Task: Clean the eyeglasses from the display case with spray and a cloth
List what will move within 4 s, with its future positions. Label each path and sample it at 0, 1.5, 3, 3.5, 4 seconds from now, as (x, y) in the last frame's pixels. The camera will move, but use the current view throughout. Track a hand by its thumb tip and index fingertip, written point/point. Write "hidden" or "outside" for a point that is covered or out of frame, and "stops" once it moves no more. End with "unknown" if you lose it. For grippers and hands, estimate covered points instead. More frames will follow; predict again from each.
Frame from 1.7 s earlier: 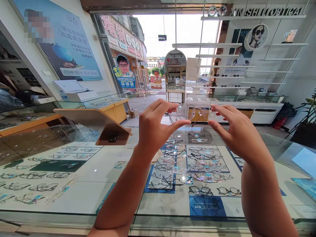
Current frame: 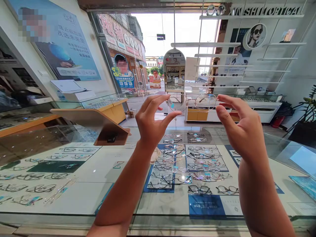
thin rose-gold metal eyeglasses: (190, 103) (189, 106) (189, 106) (189, 108) (192, 116)
left hand: (182, 112)/(171, 98) (181, 113)/(172, 98) (181, 116)/(173, 99) (182, 115)/(174, 100) (191, 125)/(188, 109)
right hand: (216, 109)/(215, 97) (216, 107)/(212, 109) (215, 108)/(212, 109) (217, 108)/(212, 106) (201, 119)/(200, 121)

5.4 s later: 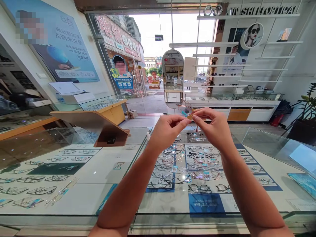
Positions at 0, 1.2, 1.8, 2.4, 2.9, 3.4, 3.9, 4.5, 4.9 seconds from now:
thin rose-gold metal eyeglasses: (188, 113) (205, 138) (205, 139) hidden hidden hidden hidden (172, 139) (172, 139)
thin dark-rimmed eyeglasses: hidden hidden hidden (201, 137) (198, 133) (178, 141) (181, 145) (183, 148) (184, 148)
left hand: (191, 120)/(190, 124) (197, 138)/(197, 139) (199, 143)/(198, 142) (198, 139)/(197, 138) (196, 132)/(194, 134) (178, 142)/(176, 145) (180, 146)/(179, 148) (184, 149)/(183, 149) (185, 150)/(183, 150)
right hand: (192, 117)/(191, 119) (229, 140)/(226, 134) (228, 142)/(227, 135) (227, 141)/(226, 136) (227, 141)/(226, 137) (203, 145)/(202, 142) (194, 154)/(190, 153) (185, 154)/(191, 148) (186, 153)/(194, 148)

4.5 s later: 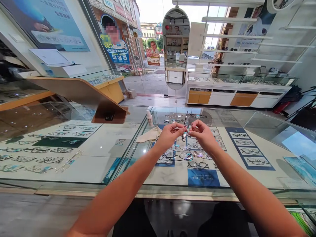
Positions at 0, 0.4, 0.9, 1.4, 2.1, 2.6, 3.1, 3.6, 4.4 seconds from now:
thin dark-rimmed eyeglasses: (186, 128) (187, 127) (187, 127) (187, 128) (188, 126) (191, 123) (186, 126) (187, 130) (187, 131)
left hand: (188, 129)/(185, 129) (188, 130)/(186, 130) (188, 129)/(186, 130) (189, 129)/(186, 130) (186, 127)/(184, 129) (185, 127)/(183, 128) (182, 123)/(180, 126) (190, 130)/(186, 130) (188, 130)/(186, 131)
right hand: (188, 133)/(194, 129) (189, 133)/(197, 129) (190, 132)/(199, 129) (190, 133)/(199, 130) (191, 131)/(202, 128) (198, 126)/(209, 124) (193, 130)/(200, 130) (189, 133)/(197, 128) (190, 132)/(198, 129)

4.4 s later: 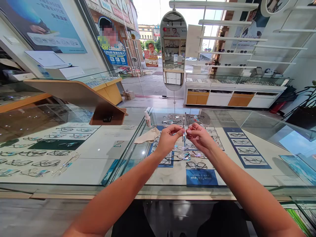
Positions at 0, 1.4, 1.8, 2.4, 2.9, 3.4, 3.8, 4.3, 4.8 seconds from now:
thin dark-rimmed eyeglasses: (185, 131) (186, 123) (187, 124) (183, 129) (184, 131) (182, 131) (180, 131) stops
small white spray bottle: (148, 119) (148, 119) (148, 119) (148, 119) (148, 119) (148, 119) (148, 119) (148, 118) (159, 125)
left hand: (186, 130)/(183, 131) (175, 120)/(172, 121) (179, 125)/(178, 127) (185, 130)/(182, 130) (185, 130)/(184, 131) (184, 129)/(183, 131) (150, 115)/(139, 109) (155, 118)/(152, 116) (154, 109)/(164, 126)
right hand: (187, 133)/(196, 129) (199, 122)/(202, 122) (195, 125)/(194, 116) (194, 133)/(185, 130) (190, 133)/(184, 132) (179, 135)/(179, 132) (183, 131)/(182, 128) (185, 129)/(182, 127) (184, 131)/(182, 130)

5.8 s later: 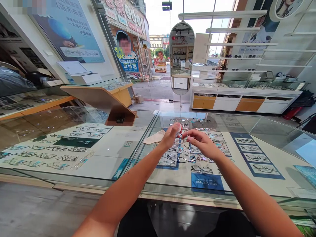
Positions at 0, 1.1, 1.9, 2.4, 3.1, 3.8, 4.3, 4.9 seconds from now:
thin dark-rimmed eyeglasses: (184, 139) (188, 133) (192, 130) (191, 130) (191, 132) (187, 133) (188, 134) (185, 139)
small white spray bottle: (176, 130) (151, 120) (150, 121) (153, 122) stops
beige cleaning cloth: (155, 138) (155, 138) (155, 138) (158, 139) (165, 135) (177, 127) (178, 126) (182, 128)
left hand: (180, 123)/(181, 131) (158, 120)/(154, 118) (156, 119)/(153, 120) (159, 141)/(155, 139) unknown
right hand: (187, 137)/(182, 138) (194, 129)/(190, 128) (195, 128)/(191, 127) (195, 129)/(191, 128) (195, 129)/(191, 128) (190, 133)/(186, 134) (189, 134)/(185, 136) (186, 138)/(183, 140)

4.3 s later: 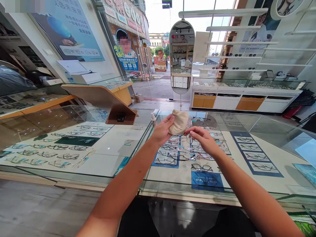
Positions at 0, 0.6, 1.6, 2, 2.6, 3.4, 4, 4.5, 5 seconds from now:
beige cleaning cloth: (179, 122) (181, 126) (181, 131) (181, 128) (182, 132) (182, 130) (186, 135) stops
left hand: (177, 116)/(177, 115) (186, 124)/(184, 123) (190, 133)/(187, 135) (188, 127)/(185, 133) (189, 135)/(185, 133) (186, 126)/(186, 130) (192, 131)/(194, 133) (195, 138)/(192, 139) (196, 135)/(194, 136)
right hand: (189, 132)/(185, 134) (186, 136)/(183, 139) (187, 136)/(184, 142) (187, 137)/(186, 143) (190, 135)/(188, 141) (197, 126)/(194, 130) (193, 128)/(187, 128) (193, 128)/(194, 130) (193, 129)/(193, 131)

